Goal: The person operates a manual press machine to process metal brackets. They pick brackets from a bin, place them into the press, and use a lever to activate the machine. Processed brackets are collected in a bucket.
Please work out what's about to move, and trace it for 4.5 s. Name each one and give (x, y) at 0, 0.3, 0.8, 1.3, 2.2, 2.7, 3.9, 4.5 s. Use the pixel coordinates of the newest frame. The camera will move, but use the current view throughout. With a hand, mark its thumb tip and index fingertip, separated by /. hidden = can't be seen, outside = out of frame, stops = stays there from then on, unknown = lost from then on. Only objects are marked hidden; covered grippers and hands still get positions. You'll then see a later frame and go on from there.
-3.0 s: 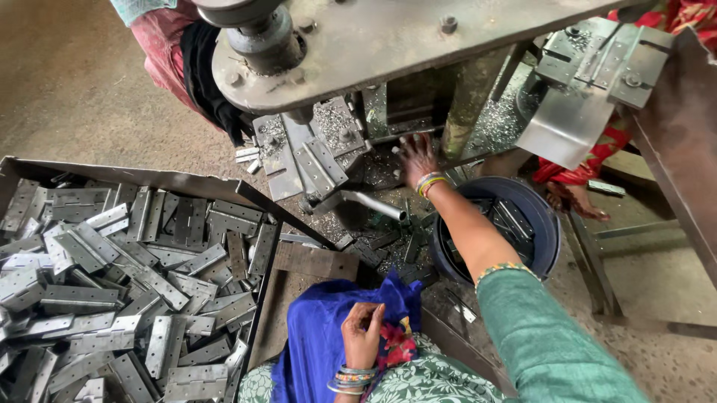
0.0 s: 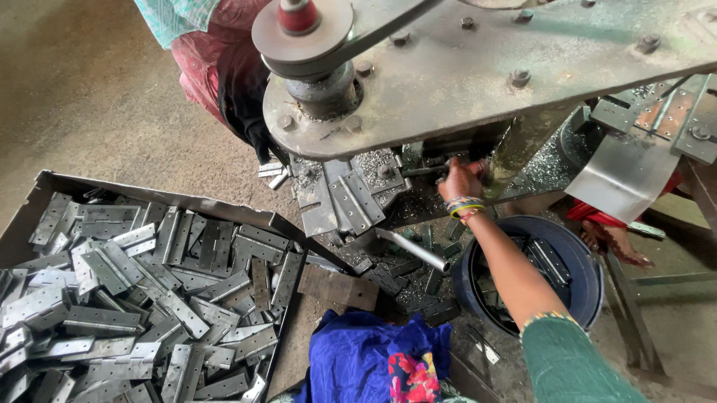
grey cloth finger guard: hidden (457, 201) (405, 318) (382, 335) (373, 335) (367, 346) (383, 335) (387, 349)
right hand: (444, 177)/(451, 165) (473, 203)/(465, 191) (423, 307)/(412, 299) (399, 340)/(387, 325) (387, 344)/(379, 324) (388, 369)/(381, 356) (400, 327)/(390, 321) (403, 336)/(396, 333)

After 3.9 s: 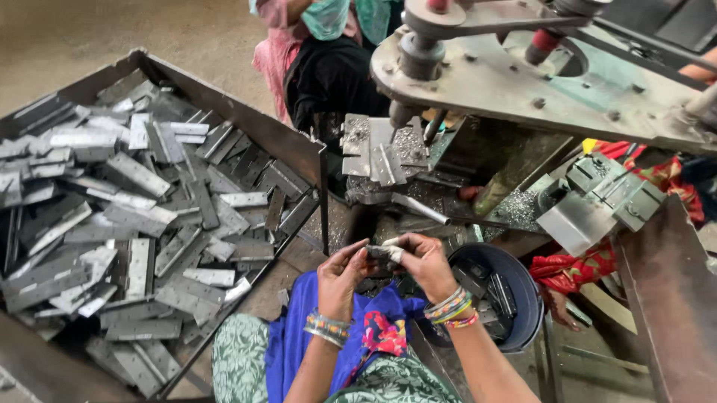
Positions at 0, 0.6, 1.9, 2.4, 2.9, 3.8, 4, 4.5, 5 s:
grey cloth finger guard: (379, 254) (378, 265) (385, 271) (381, 281) (384, 288) (349, 255) (348, 262) (345, 241) (345, 251)
left hand: (361, 254)/(365, 243) (361, 266)/(362, 252) (377, 278)/(381, 254) (375, 283)/(378, 269) (380, 289)/(369, 257) (378, 289)/(357, 247) (363, 271)/(340, 223) (369, 262)/(333, 227) (354, 259)/(332, 235)
right hand: (395, 252)/(388, 247) (394, 261)/(389, 257) (403, 280)/(391, 252) (403, 291)/(392, 271) (391, 298)/(387, 282) (358, 267)/(361, 256) (361, 272)/(363, 266) (359, 256)/(366, 252) (352, 258)/(352, 253)

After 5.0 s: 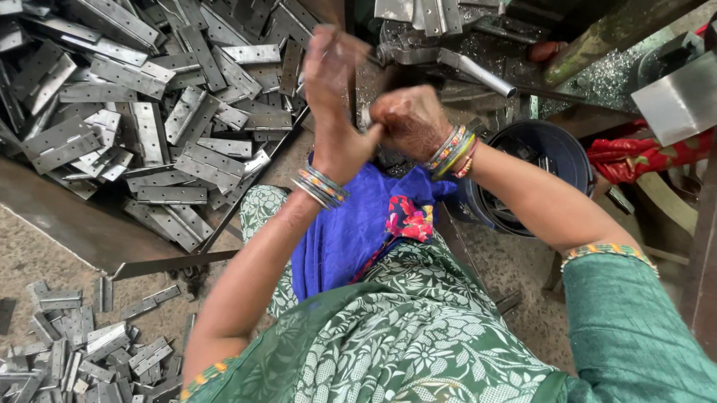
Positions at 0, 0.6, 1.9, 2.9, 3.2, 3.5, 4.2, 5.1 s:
grey cloth finger guard: (369, 115) hidden hidden (351, 136) (369, 163) hidden hidden (520, 141)
left hand: (380, 126)/(351, 91) (367, 141)/(406, 121) (350, 164)/(362, 125) (370, 165)/(363, 124) (379, 160)/(367, 82) (389, 164)/(412, 123) (415, 184)/(413, 98) (544, 137)/(529, 160)
right hand: (378, 125)/(378, 119) (358, 156)/(362, 154) (338, 170)/(342, 163) (376, 151)/(393, 153) (373, 170)/(376, 168) (379, 177)/(388, 176) (390, 191)/(394, 186) (494, 159)/(493, 159)

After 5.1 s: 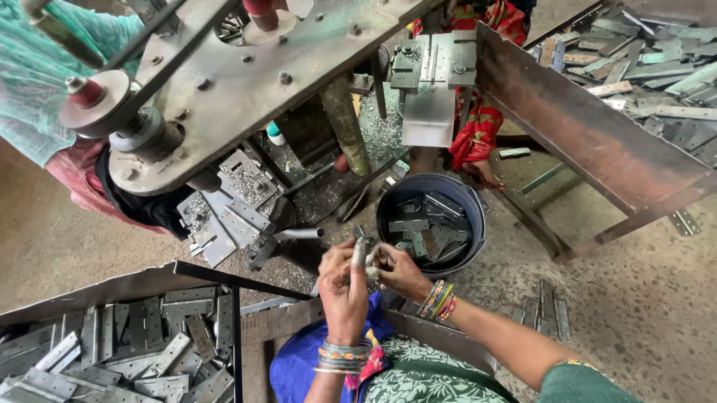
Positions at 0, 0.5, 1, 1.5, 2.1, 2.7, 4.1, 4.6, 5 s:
grey cloth finger guard: (360, 253) (311, 272) (334, 309) (346, 295) (340, 335) (299, 364) outside outside outside
blue cloth with red floral patch: (314, 360) (314, 360) (314, 360) (314, 360) (314, 360) (314, 360) (314, 360) (314, 360) (318, 399)
left hand: (351, 257)/(370, 264) (336, 257)/(387, 289) (338, 286)/(383, 310) (342, 298)/(347, 258) (344, 331)/(347, 310) (299, 358)/(273, 327) outside outside outside
right hand: (365, 271)/(370, 266) (350, 293)/(351, 276) (358, 300)/(352, 282) (348, 307)/(342, 283) (355, 321)/(341, 307) (357, 319)/(360, 306) (404, 295)/(404, 278) (383, 315)/(370, 307) (466, 291)/(445, 284)

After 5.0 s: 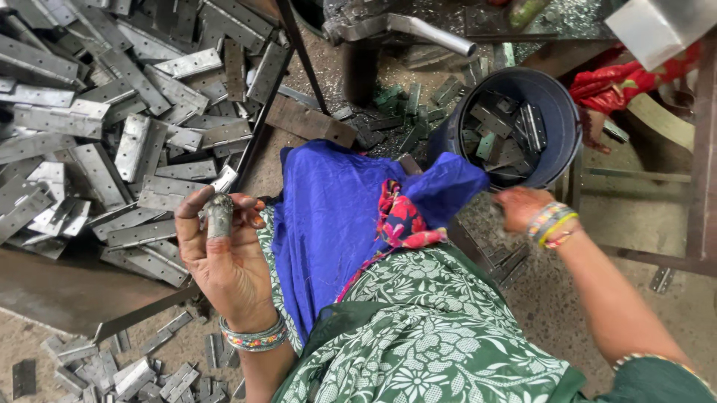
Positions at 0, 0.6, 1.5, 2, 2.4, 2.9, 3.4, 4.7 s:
grey cloth finger guard: (218, 217) (241, 212) (299, 168) (344, 179) (367, 216) (376, 217) (356, 208) (267, 201)
blue cloth with red floral patch: (350, 213) (343, 218) (334, 201) stops
left hand: (220, 223)/(208, 198) (243, 215)/(234, 187) (300, 168)/(277, 136) (346, 176)/(312, 137) (367, 213)/(322, 152) (386, 215)/(337, 163) (344, 205)/(311, 166) (265, 198)/(271, 188)
right hand: (505, 215)/(489, 196) (465, 240)/(454, 233) (458, 158)/(460, 142) (382, 179)/(363, 162) (401, 208)/(386, 197) (390, 215)/(379, 205) (362, 213)/(361, 203) (264, 46)/(266, 40)

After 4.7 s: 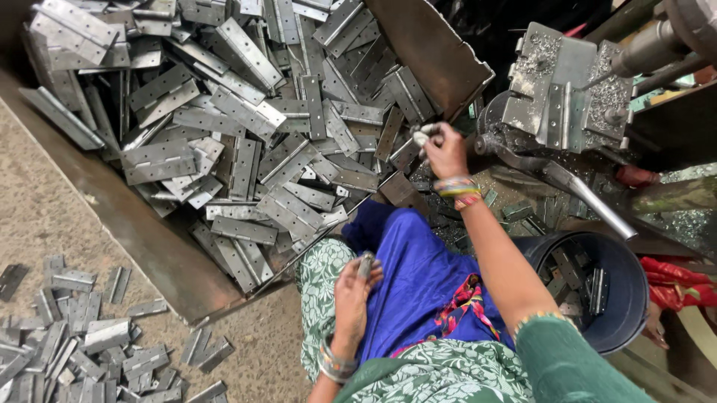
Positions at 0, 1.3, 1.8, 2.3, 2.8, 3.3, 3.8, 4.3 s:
grey cloth finger guard: (364, 266) (413, 254) (412, 262) (387, 196) (384, 151) (393, 175) (424, 204) (403, 264)
left hand: (365, 264)/(372, 256) (407, 259)/(420, 254) (410, 266)/(408, 258) (338, 284)/(335, 273) (315, 274)/(315, 268) (357, 273)/(357, 266) (329, 281)/(380, 265) (359, 294)/(403, 266)
right hand: (421, 135)/(423, 130) (459, 253)/(454, 237) (434, 252)/(426, 242) (397, 194)/(395, 193) (380, 128)/(373, 132) (419, 172)/(402, 165) (436, 206)/(425, 193) (420, 261)/(409, 242)

